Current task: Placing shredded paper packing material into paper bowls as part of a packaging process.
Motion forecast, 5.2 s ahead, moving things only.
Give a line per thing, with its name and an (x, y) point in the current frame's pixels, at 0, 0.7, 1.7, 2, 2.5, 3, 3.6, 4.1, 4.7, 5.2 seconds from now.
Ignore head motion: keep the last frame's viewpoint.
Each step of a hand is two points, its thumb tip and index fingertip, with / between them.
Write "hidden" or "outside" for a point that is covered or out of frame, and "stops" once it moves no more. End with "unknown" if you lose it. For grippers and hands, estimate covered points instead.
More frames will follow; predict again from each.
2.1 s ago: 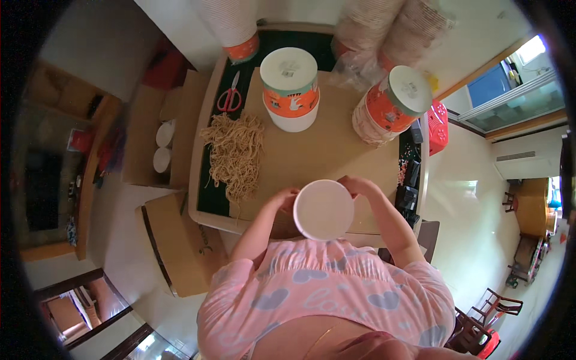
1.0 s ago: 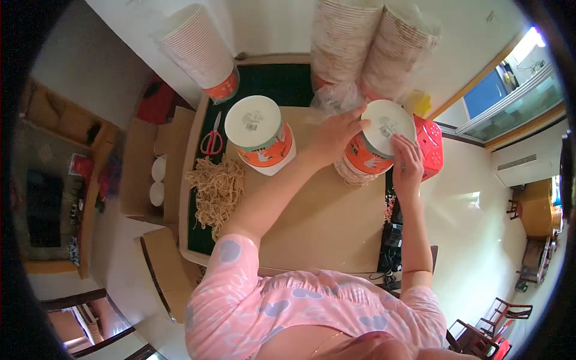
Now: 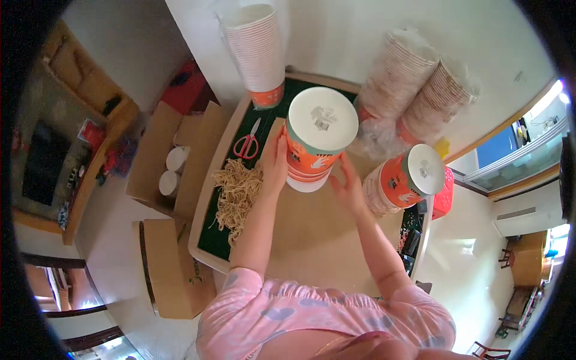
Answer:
orange and teal paper bowl: (309, 171) (325, 254) (312, 258) stops
orange and teal paper bowl: (319, 131) (310, 178) (389, 237) (373, 233) (364, 232) stops
strand of tan paper twine: hidden hidden hidden hidden hidden hidden (249, 225) (337, 260) (399, 268) (416, 263)
left hand: (281, 138)/(283, 127) (255, 213)/(274, 200) (244, 251)/(242, 250) (258, 237)/(256, 234) (266, 210)/(263, 211) (266, 210)/(261, 213) (280, 250)/(279, 248) (316, 269)/(317, 263) (259, 265)/(258, 262) (262, 252)/(262, 240)
right hand: (331, 178)/(343, 150) (365, 237)/(353, 227) (408, 245)/(413, 230) (388, 242)/(396, 228) (393, 250)/(402, 237) (384, 255)/(383, 245) (351, 283)/(343, 275) (377, 251)/(369, 250) (424, 248)/(414, 245) (423, 264)/(419, 256)

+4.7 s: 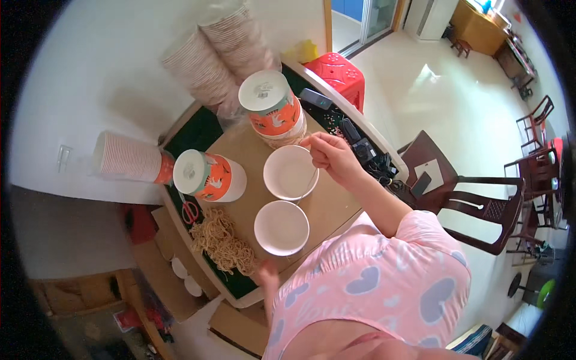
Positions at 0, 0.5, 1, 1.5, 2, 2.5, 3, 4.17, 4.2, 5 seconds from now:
orange and teal paper bowl: (282, 228) (282, 228) (282, 228) (256, 235) (269, 229) (269, 235) (268, 235) (260, 237) (261, 236) (263, 232)
strand of tan paper twine: (315, 171) (323, 153) (412, 172) (288, 223) (285, 226) (283, 224) (280, 227) (283, 226) (283, 224) (296, 241)
left hand: (276, 268)/(274, 267) (269, 258)/(259, 251) (287, 242)/(281, 235) (268, 251)/(264, 246) (280, 239)/(274, 230) (277, 239)/(272, 232) (277, 239)/(274, 233) (280, 231)/(278, 225) (281, 230)/(280, 225) (284, 222)/(286, 220)
right hand: (313, 137)/(303, 145) (327, 146)/(319, 145) (464, 154)/(464, 146) (291, 227)/(291, 226) (283, 230)/(281, 228) (281, 227)/(284, 227) (280, 228)/(282, 226) (286, 226)/(285, 221) (287, 226)/(286, 221) (284, 237)/(279, 235)

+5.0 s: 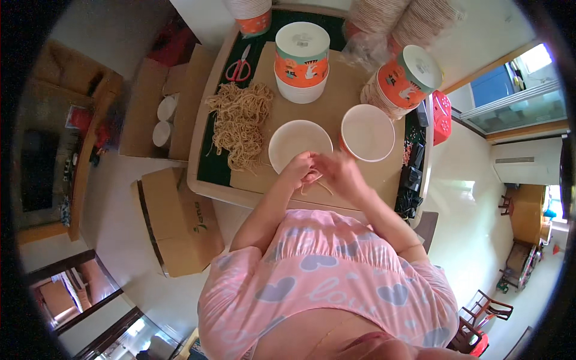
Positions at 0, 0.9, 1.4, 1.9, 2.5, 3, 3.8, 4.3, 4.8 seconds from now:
strand of tan paper twine: (317, 184) (318, 184) (319, 186) (318, 186) (316, 185) (317, 186) (316, 183) (317, 159) (318, 158)
right hand: (319, 171)/(318, 165) (330, 148)/(328, 144) (329, 149)/(329, 147) (328, 155)/(327, 152) (327, 161)/(327, 157) (328, 161)/(328, 156) (325, 162)/(327, 157) stops

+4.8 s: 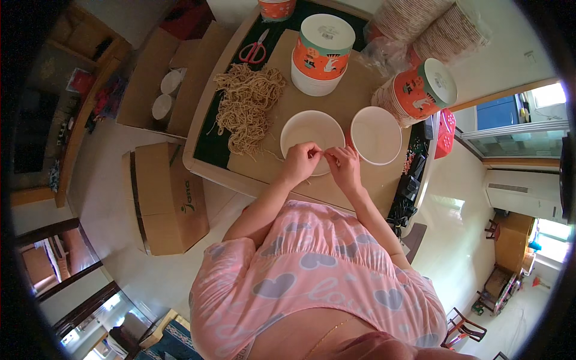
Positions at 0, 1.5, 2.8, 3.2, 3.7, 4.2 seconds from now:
orange and teal paper bowl: (312, 141) (307, 141) (320, 130) (320, 130) (320, 130) (308, 128)
strand of tan paper twine: (322, 153) (347, 177) (319, 172) (301, 164) (325, 180) (320, 144)
left hand: (321, 152)/(319, 152) (353, 196)/(355, 197) (302, 177)/(306, 170) (302, 180)/(304, 176) (320, 163)/(328, 154) (312, 144)/(319, 135)
right hand: (328, 156)/(328, 155) (336, 159)/(340, 149) (347, 172)/(342, 170) (347, 184)/(343, 191) (332, 188)/(332, 186) (327, 145)/(327, 143)

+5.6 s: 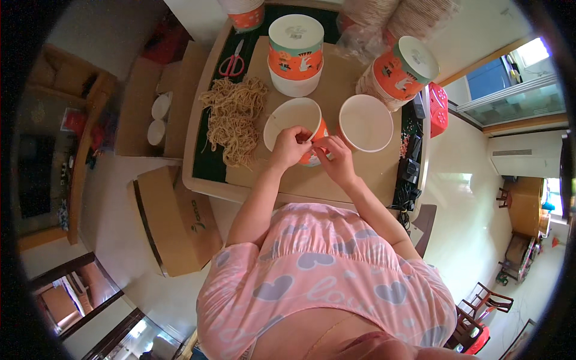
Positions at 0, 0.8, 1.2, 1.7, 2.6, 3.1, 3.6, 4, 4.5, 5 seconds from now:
orange and teal paper bowl: (296, 130) (300, 131) (299, 131) (301, 131) (300, 132) (300, 132) (302, 136) (300, 141) (305, 153) (307, 156)
strand of tan paper twine: (313, 148) (317, 147) (320, 144) (324, 147) (324, 144) (324, 143) (325, 147) (326, 155) (322, 157) (323, 164)
left hand: (309, 143)/(309, 137) (313, 145)/(311, 139) (315, 145)/(315, 140) (316, 146)/(315, 140) (322, 148)/(318, 140) (322, 148)/(319, 141) (320, 146)/(323, 143) (322, 152)/(322, 151) (317, 146)/(317, 145) (319, 140)/(318, 137)
right hand: (318, 150)/(317, 146) (321, 149)/(320, 145) (326, 146)/(327, 140) (330, 151)/(333, 149) (329, 144)/(332, 141) (328, 143)/(331, 142) (329, 146)/(333, 146) (332, 157)/(333, 155) (328, 154)/(327, 149) (326, 143)/(325, 138)

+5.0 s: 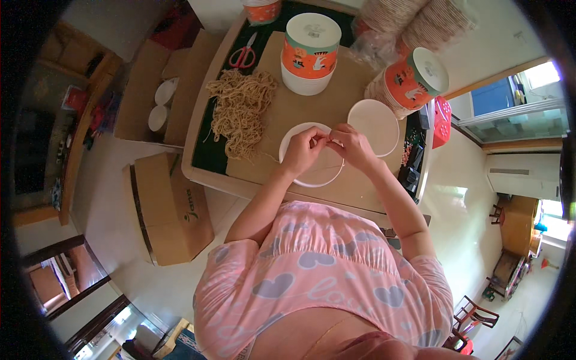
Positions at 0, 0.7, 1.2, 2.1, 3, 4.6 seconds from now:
orange and teal paper bowl: (311, 155) (306, 166) (300, 154) (300, 152) (302, 149) (306, 147)
strand of tan paper twine: (328, 165) (315, 150) (330, 156) (337, 166) (323, 159) (329, 152)
left hand: (326, 140)/(325, 137) (298, 135)/(295, 134) (328, 169)/(335, 151) (332, 170)/(329, 169) (322, 168)/(322, 164) (325, 152)/(328, 152)
right hand: (332, 144)/(332, 139) (333, 165)/(332, 161) (329, 162)/(332, 163) (346, 168)/(346, 157) (329, 158)/(330, 157) (333, 155)/(333, 154)

